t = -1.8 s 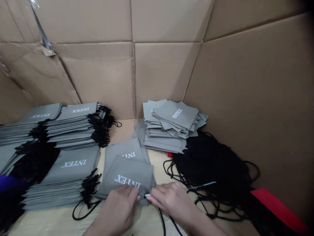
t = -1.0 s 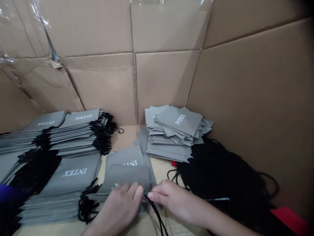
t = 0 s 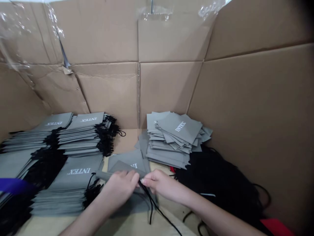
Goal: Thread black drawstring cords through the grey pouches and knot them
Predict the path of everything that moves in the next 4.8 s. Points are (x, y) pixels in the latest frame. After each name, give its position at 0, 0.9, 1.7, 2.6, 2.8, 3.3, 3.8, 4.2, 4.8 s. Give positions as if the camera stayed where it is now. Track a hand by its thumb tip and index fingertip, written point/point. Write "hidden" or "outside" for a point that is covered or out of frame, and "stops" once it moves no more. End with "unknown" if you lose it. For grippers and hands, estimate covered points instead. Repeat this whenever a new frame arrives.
grey INTEX pouch: (124, 180) (123, 181) (123, 180) (127, 195) (127, 175) (133, 190) (130, 192) (132, 168) (130, 190)
black drawstring cord: (149, 195) (139, 200) (144, 193) (140, 192) (134, 171) (145, 184) (150, 193) (147, 162) (161, 199)
long metal threading needle: (202, 194) (181, 199) (191, 195) (178, 184) (175, 161) (181, 179) (150, 194) (157, 156) (139, 161)
left hand: (132, 179)/(133, 183) (127, 184)/(131, 188) (132, 179)/(134, 181) (131, 181)/(132, 184) (125, 164)/(126, 169) (132, 178)/(133, 184) (134, 178)/(132, 185) (137, 154)/(135, 159) (154, 185)/(152, 184)
right hand: (144, 180)/(149, 191) (144, 186)/(140, 190) (145, 183)/(141, 185) (141, 183)/(137, 184) (144, 166)/(142, 168) (150, 180)/(150, 185) (170, 186)/(169, 194) (171, 155)/(165, 156) (163, 183)/(160, 189)

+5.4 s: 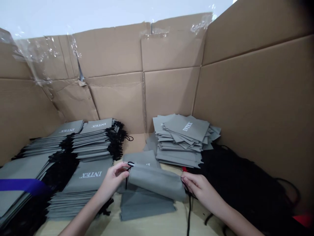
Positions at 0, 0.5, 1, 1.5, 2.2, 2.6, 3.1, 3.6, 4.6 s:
grey INTEX pouch: (156, 182) (150, 185) (148, 190) (148, 192) (153, 192) (151, 195) (150, 193) stops
black drawstring cord: (189, 200) (182, 199) (178, 207) (182, 211) (186, 210) (187, 215) stops
long metal threading needle: (132, 165) (126, 166) (125, 171) (124, 174) (128, 175) (127, 180) stops
right hand: (181, 175)/(188, 188) (174, 181)/(184, 195) (170, 184)/(174, 193) (170, 188)/(170, 189) (174, 187)/(181, 197) (171, 192)/(178, 202) (171, 193)/(176, 202) (173, 190)/(178, 199) (171, 190)/(177, 199)

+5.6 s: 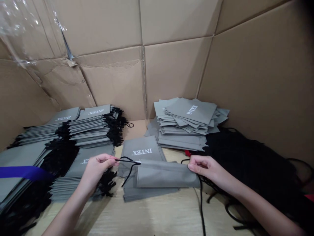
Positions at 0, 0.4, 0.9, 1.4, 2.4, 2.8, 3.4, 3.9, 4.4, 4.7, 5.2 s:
grey INTEX pouch: (166, 175) (166, 174) (153, 170) (154, 166) (157, 167) (157, 167) (159, 169) (165, 166) stops
black drawstring cord: (201, 190) (201, 190) (191, 204) (186, 194) (190, 186) (192, 188) (202, 197) (208, 196) (207, 192) (207, 193) (209, 195)
left hand: (117, 159)/(117, 160) (113, 154)/(113, 157) (133, 177)/(134, 177) (135, 176)/(137, 174) (138, 179)/(141, 179) (137, 179)/(141, 178) (133, 174)/(136, 172) (130, 166)/(126, 167) (126, 162)/(121, 170) (120, 161)/(119, 168) (116, 157)/(110, 164)
right hand: (187, 164)/(197, 173) (186, 164)/(196, 173) (173, 185)/(172, 173) (184, 178)/(184, 180) (194, 170)/(190, 174) (188, 169)/(188, 174) (186, 172)/(193, 178) (189, 164)/(196, 169) (187, 163)/(195, 168) (187, 164)/(196, 168) (190, 162)/(200, 167)

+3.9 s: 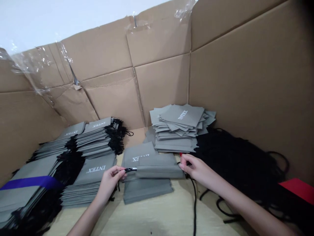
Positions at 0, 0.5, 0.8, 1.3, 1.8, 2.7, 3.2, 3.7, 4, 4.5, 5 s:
grey INTEX pouch: (158, 167) (158, 166) (156, 167) (157, 167) (156, 166) (147, 173) (148, 172) (149, 170) (150, 169) (155, 163) (155, 161)
black drawstring cord: (195, 191) (193, 187) (192, 187) (192, 189) (192, 188) (182, 190) (182, 190) (184, 190) (185, 188) (186, 183) (185, 180)
long metal threading needle: (134, 169) (135, 170) (133, 168) (134, 167) (133, 165) (125, 173) (124, 174) (126, 180) (126, 175) (130, 160) (132, 158)
left hand: (127, 170)/(125, 172) (123, 167)/(120, 175) (118, 166)/(119, 172) (114, 162)/(111, 169) (121, 167)/(120, 159) (122, 170)/(123, 173) (123, 174)/(123, 171) (119, 184)/(125, 175) (117, 179)/(123, 175) (121, 169)/(122, 172) (113, 165)/(119, 164)
right hand: (179, 164)/(185, 168) (177, 164)/(185, 167) (175, 164)/(184, 167) (178, 162)/(187, 166) (177, 164)/(186, 168) (171, 168)/(180, 174) (171, 169)/(180, 175) (174, 168)/(181, 175) (175, 167)/(182, 174) (179, 162)/(185, 169) (179, 159)/(186, 165)

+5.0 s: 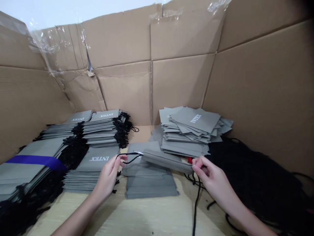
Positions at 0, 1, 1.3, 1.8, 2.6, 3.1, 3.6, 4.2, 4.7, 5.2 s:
grey INTEX pouch: (166, 161) (159, 166) (159, 164) (163, 162) (160, 163) (160, 165) (162, 164) (155, 175) (158, 179) (155, 179)
black drawstring cord: (199, 187) (197, 191) (196, 192) (199, 191) (198, 192) (198, 195) (200, 195) (195, 194) (197, 186) (196, 184)
long metal threading needle: (140, 153) (135, 162) (133, 163) (134, 163) (133, 165) (133, 173) (138, 164) (163, 168) (189, 172) (194, 172)
left hand: (121, 157)/(126, 158) (131, 163)/(136, 169) (131, 162)/(135, 169) (131, 163)/(132, 175) (132, 164)/(130, 170) (121, 158)/(123, 159) (109, 151)/(110, 150) (138, 179)/(139, 186) (140, 179)/(133, 191) (137, 175)/(125, 185)
right hand: (192, 163)/(198, 171) (185, 166)/(192, 174) (187, 168)/(192, 176) (196, 172)/(196, 179) (194, 173)/(193, 180) (192, 174)/(192, 181) (189, 170)/(193, 175) (182, 174)/(185, 181) (192, 163)/(188, 161) (203, 160)/(198, 159)

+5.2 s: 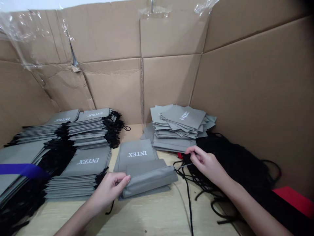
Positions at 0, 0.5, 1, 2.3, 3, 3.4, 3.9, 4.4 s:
grey INTEX pouch: (147, 177) (142, 178) (140, 181) (132, 181) (133, 179) (134, 178) (132, 179) (145, 180)
black drawstring cord: (185, 178) (175, 172) (168, 169) (165, 165) (167, 161) (171, 160) (170, 164) (190, 169)
long metal threading needle: (184, 167) (192, 162) (201, 160) (194, 164) (208, 168) (212, 169) hidden hidden
left hand: (129, 175)/(117, 187) (125, 177)/(113, 187) (123, 180)/(113, 191) (113, 176)/(102, 189) (116, 175)/(105, 187) (115, 174)/(103, 187) (115, 173)/(106, 180) (179, 188)/(180, 177)
right hand: (192, 155)/(187, 155) (207, 152)/(205, 155) (229, 151)/(226, 153) (172, 162)/(172, 168) (179, 153)/(177, 157) (186, 151)/(184, 155) (192, 156)/(181, 156) (198, 158)/(187, 156)

